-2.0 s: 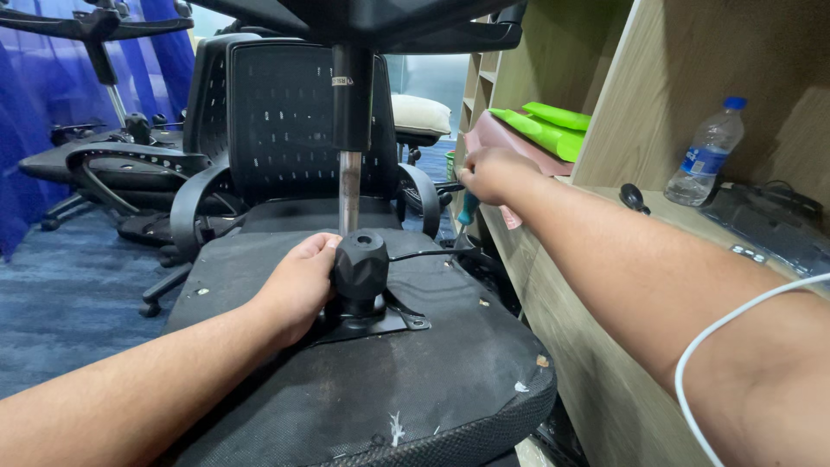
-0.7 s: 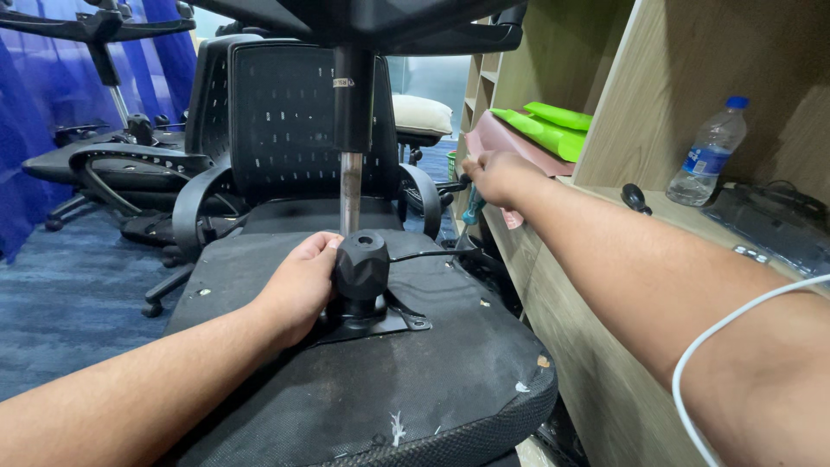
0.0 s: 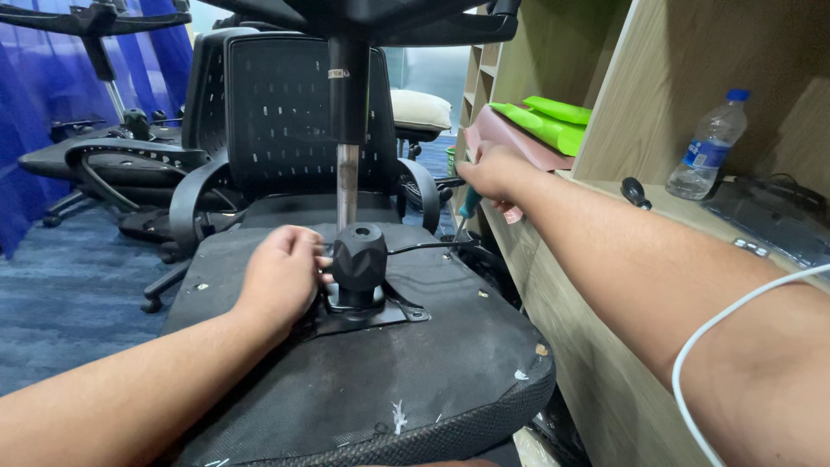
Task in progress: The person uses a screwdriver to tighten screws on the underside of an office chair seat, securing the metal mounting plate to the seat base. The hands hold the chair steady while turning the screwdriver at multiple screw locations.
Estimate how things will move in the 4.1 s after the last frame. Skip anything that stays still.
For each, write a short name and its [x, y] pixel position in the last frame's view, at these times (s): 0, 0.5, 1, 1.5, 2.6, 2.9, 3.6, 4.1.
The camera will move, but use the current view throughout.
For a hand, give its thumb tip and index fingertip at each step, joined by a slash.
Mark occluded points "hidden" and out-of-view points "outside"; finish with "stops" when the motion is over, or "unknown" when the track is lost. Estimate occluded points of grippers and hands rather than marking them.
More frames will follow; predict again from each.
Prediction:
left hand: [309, 237]/[321, 244] [291, 267]/[294, 272] [383, 286]/[361, 228] [385, 288]/[361, 231] [383, 278]/[370, 235] [385, 278]/[371, 238] [391, 272]/[371, 241] [391, 268]/[375, 243]
right hand: [462, 168]/[481, 168] [449, 162]/[476, 164] [460, 170]/[472, 160] [471, 175]/[486, 166] [462, 150]/[481, 150] [458, 152]/[474, 154] [445, 161]/[464, 142] [442, 159]/[459, 145]

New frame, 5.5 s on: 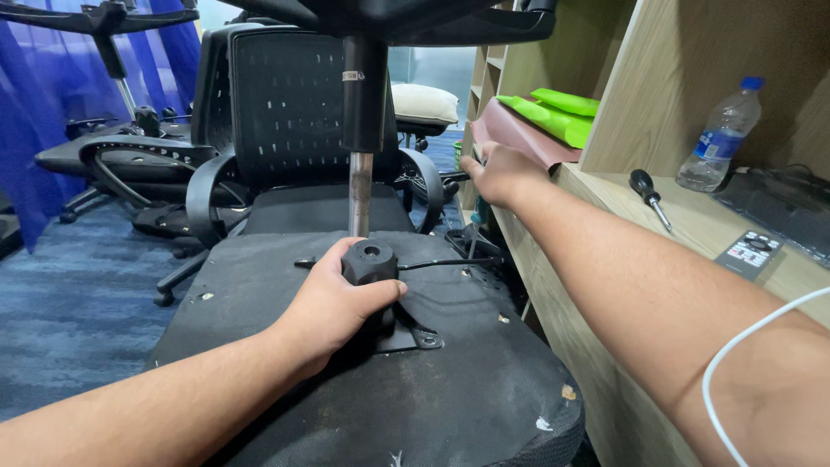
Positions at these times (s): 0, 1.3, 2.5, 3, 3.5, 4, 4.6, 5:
right hand: [465, 164]/[484, 158] [458, 174]/[473, 163] [481, 165]/[497, 164] [469, 173]/[485, 172] [483, 168]/[493, 174] [483, 180]/[496, 177] [482, 177]/[493, 170] [486, 183]/[497, 179]

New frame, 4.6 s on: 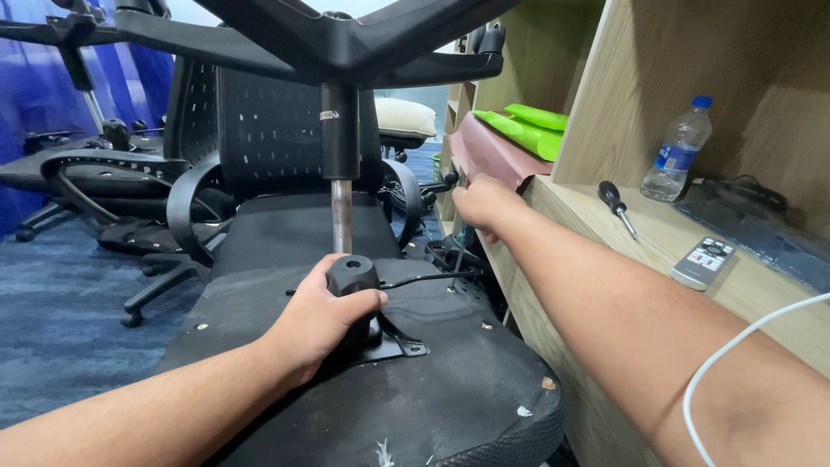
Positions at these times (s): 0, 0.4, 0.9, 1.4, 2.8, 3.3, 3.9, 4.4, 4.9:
right hand: [459, 195]/[470, 187] [463, 200]/[473, 196] [464, 203]/[476, 191] [457, 206]/[465, 194] [462, 204]/[472, 203] [461, 198]/[472, 190] [461, 201]/[473, 197] [458, 210]/[469, 206] [468, 211]/[475, 203]

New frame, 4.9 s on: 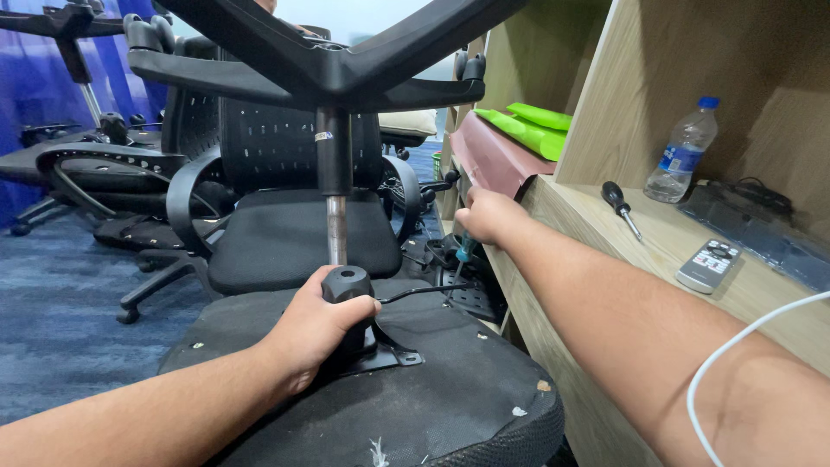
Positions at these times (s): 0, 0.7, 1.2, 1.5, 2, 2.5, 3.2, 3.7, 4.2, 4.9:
right hand: [463, 213]/[470, 204] [464, 209]/[472, 205] [454, 206]/[474, 186] [451, 206]/[465, 190] [453, 207]/[466, 196] [446, 205]/[458, 192] [457, 205]/[474, 180] [449, 204]/[465, 197] [454, 209]/[464, 198] [448, 199]/[460, 200]

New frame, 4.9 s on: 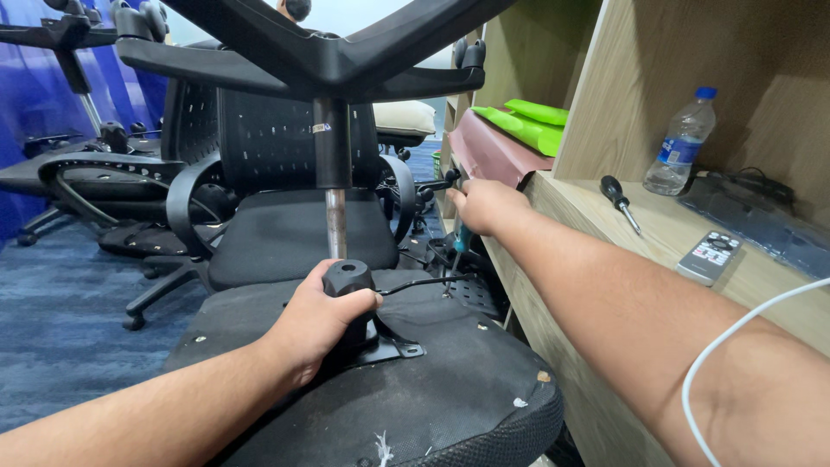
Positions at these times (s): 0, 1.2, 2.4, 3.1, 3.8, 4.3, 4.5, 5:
teal-handled screwdriver: [462, 240] [456, 237] [464, 237] [462, 240] [459, 227] [438, 232] [435, 237] [436, 239]
right hand: [449, 193]/[461, 195] [444, 198]/[456, 200] [463, 202]/[469, 199] [454, 202]/[465, 202] [462, 213]/[476, 206] [454, 209]/[467, 217] [455, 214]/[465, 223] [467, 216]/[470, 224]

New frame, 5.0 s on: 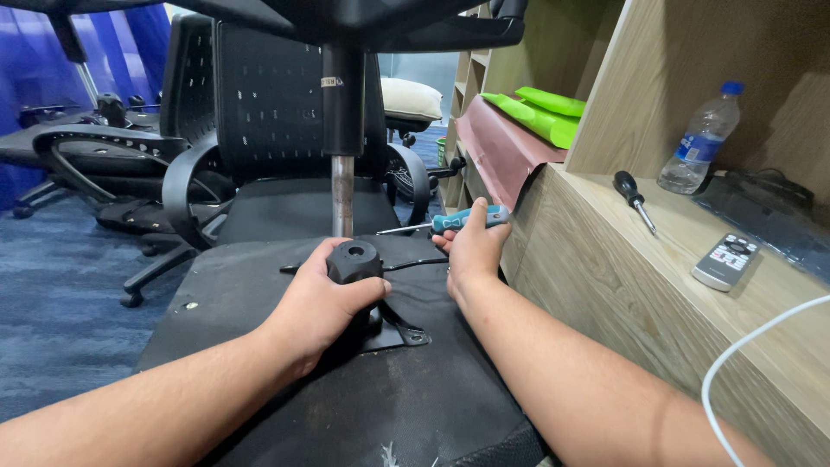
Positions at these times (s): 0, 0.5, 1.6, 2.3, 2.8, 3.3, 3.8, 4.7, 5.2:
teal-handled screwdriver: [449, 222] [441, 215] [455, 198] [458, 231] [453, 235] [422, 246] [461, 244] [445, 252] [446, 248]
left hand: [387, 286]/[372, 252] [389, 285]/[370, 252] [385, 289]/[369, 260] [327, 243]/[349, 247] [352, 266]/[345, 251] [427, 344]/[425, 283] [425, 354]/[418, 281] [439, 321]/[425, 265] [417, 311]/[425, 272]
right hand: [482, 198]/[483, 207] [474, 188]/[472, 196] [466, 185]/[485, 176] [497, 189]/[482, 195] [482, 186]/[479, 196] [437, 202]/[436, 212] [486, 193]/[494, 197] [462, 210]/[472, 211] [463, 203]/[477, 200]

